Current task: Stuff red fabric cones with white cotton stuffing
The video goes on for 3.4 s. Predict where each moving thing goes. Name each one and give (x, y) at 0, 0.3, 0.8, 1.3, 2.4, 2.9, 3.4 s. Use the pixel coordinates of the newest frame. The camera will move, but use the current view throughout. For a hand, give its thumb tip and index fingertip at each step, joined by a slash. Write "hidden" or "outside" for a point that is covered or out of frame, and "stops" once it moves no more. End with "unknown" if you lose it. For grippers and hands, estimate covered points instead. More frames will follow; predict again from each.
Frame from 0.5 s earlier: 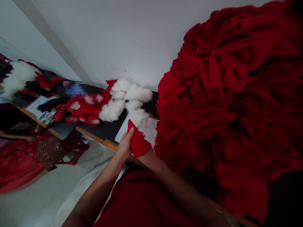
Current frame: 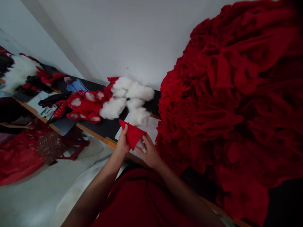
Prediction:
red fabric cone: (133, 134) (138, 135) (137, 132) (132, 130) (135, 128) (123, 140) (137, 121)
left hand: (128, 124)/(131, 125) (132, 126)/(138, 126) (130, 124)/(141, 124) (124, 124)/(136, 123) (132, 124)/(136, 125) (121, 135)/(125, 133) (138, 118)/(140, 118)
right hand: (137, 146)/(135, 134) (135, 142)/(129, 135) (138, 138)/(135, 130) (137, 136)/(135, 131) (133, 139)/(127, 133) (143, 130)/(144, 119) (140, 121)/(139, 122)

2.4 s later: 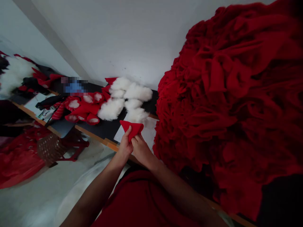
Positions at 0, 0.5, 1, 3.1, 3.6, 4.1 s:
red fabric cone: (133, 129) (122, 141) (136, 121) (137, 129) (134, 128) (131, 125)
left hand: (130, 126)/(134, 127) (119, 136)/(124, 134) (136, 118)/(138, 118) (132, 125)/(139, 125) (129, 125)/(134, 123) (125, 121)/(130, 120)
right hand: (132, 140)/(125, 134) (142, 130)/(142, 119) (139, 121)/(137, 122) (140, 136)/(134, 132) (135, 134)/(130, 132) (133, 135)/(129, 128)

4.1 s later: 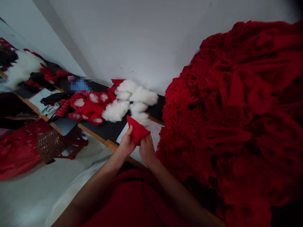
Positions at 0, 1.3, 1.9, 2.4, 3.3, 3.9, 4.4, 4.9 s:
red fabric cone: (137, 130) (144, 131) (146, 127) (149, 130) (126, 127) (137, 126) (137, 118) (143, 120)
left hand: (132, 125)/(137, 124) (141, 135)/(142, 129) (143, 135)/(144, 127) (137, 125)/(141, 126) (122, 122)/(125, 120) (136, 125)/(138, 124) (139, 116)/(140, 115) (141, 118)/(146, 119)
right hand: (139, 140)/(135, 132) (147, 133)/(145, 128) (148, 134)/(148, 124) (151, 130)/(152, 124) (148, 134)/(144, 129) unknown

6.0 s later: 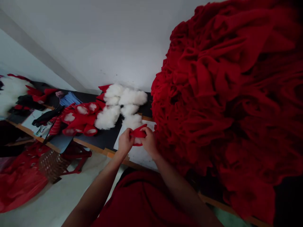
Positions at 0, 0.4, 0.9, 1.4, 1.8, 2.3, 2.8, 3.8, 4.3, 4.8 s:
red fabric cone: (138, 135) (137, 134) (139, 133) (139, 134) (139, 134) (142, 137) (141, 138) (132, 135) (132, 133) (131, 132)
left hand: (133, 136)/(133, 132) (134, 137)/(133, 132) (135, 137)/(133, 131) (133, 135)/(133, 134) (137, 136)/(135, 129) (136, 137)/(137, 134) (134, 137)/(135, 136) (126, 126)/(131, 127) stops
right hand: (141, 135)/(140, 132) (142, 135)/(142, 130) (144, 135)/(144, 128) (142, 139)/(142, 129) (143, 138)/(143, 129) (146, 136)/(145, 131) (146, 138)/(143, 132) (141, 137)/(141, 135) (136, 143)/(129, 137) (135, 144)/(129, 139)

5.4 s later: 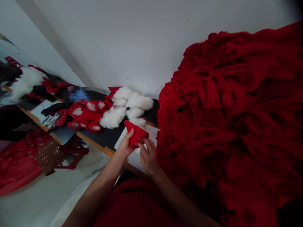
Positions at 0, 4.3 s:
red fabric cone: (136, 134) (100, 101)
left hand: (133, 129)/(136, 128) (139, 152)/(138, 146)
right hand: (144, 149)/(137, 142) (143, 144)/(144, 139)

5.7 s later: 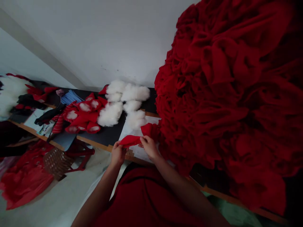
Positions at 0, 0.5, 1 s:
red fabric cone: (130, 141) (132, 148) (132, 148)
left hand: (125, 142)/(122, 142) (126, 147)/(130, 143) (138, 127)/(142, 128)
right hand: (141, 137)/(139, 138) (130, 123)/(126, 125) (138, 120)/(135, 121)

